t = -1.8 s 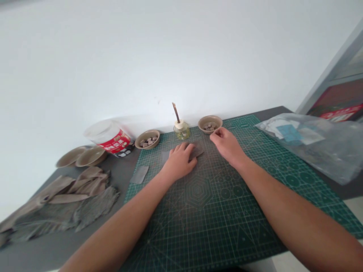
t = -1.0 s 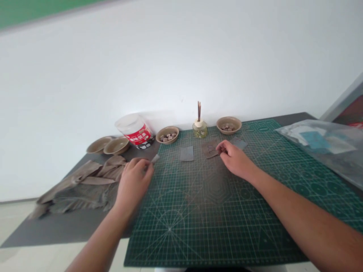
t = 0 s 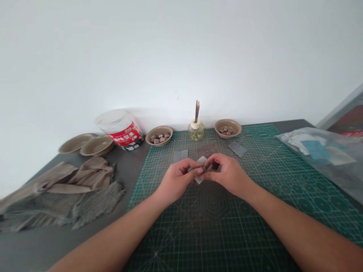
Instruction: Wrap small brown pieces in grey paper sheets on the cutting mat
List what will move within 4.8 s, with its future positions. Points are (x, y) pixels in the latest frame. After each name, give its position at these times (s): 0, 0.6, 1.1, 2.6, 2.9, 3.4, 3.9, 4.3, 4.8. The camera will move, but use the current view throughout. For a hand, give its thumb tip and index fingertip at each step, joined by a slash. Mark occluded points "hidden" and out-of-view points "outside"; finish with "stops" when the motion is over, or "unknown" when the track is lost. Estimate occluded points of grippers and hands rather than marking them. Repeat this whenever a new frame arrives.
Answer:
grey paper sheet with pale back: (201, 169) (210, 163) (208, 167) (208, 174) (210, 171) stops
small brown piece: (204, 168) (193, 164) (200, 169) stops
left hand: (204, 171)/(202, 174) (191, 160)/(188, 163) (201, 175)/(204, 160) (205, 182)/(198, 173) (204, 181)/(200, 173) (202, 178)/(200, 173) stops
right hand: (201, 177)/(206, 170) (208, 167)/(204, 163) (204, 177)/(205, 174) (203, 180)/(201, 171) (205, 178)/(201, 172) (203, 177)/(198, 174) stops

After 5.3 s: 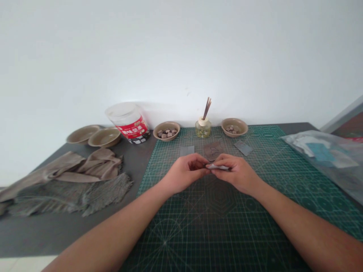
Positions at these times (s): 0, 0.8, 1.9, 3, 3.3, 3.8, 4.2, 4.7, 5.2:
grey paper sheet with pale back: (217, 167) (217, 170) (218, 164) (210, 169) (211, 168) (211, 167) (219, 159) (212, 166) (212, 165)
left hand: (211, 173)/(209, 168) (211, 176)/(210, 170) (207, 167)/(206, 165) (206, 170)/(203, 172) (206, 169)/(203, 171) (206, 170)/(204, 172) (207, 167)/(201, 167) (208, 168)/(203, 169) (208, 168)/(204, 171)
right hand: (213, 173)/(207, 170) (213, 174)/(206, 170) (212, 171)/(209, 165) (213, 172)/(203, 156) (214, 172)/(205, 155) (215, 173)/(206, 155) (218, 166)/(210, 155) (217, 171)/(206, 159) (217, 170)/(208, 158)

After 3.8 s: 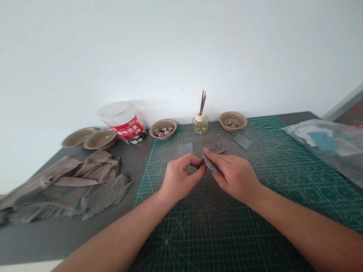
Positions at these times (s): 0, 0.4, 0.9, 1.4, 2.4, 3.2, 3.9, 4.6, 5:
grey paper sheet with pale back: (210, 163) (217, 155) (210, 162) (211, 161) (212, 160) (209, 163) (207, 161) (218, 157) (216, 163)
right hand: (213, 169)/(203, 151) (217, 162)/(208, 151) (215, 167)/(204, 155) (216, 166)/(206, 154) (215, 165)/(206, 155) (214, 168)/(204, 156) (214, 169)/(204, 154) (218, 163)/(219, 161) (215, 169)/(216, 165)

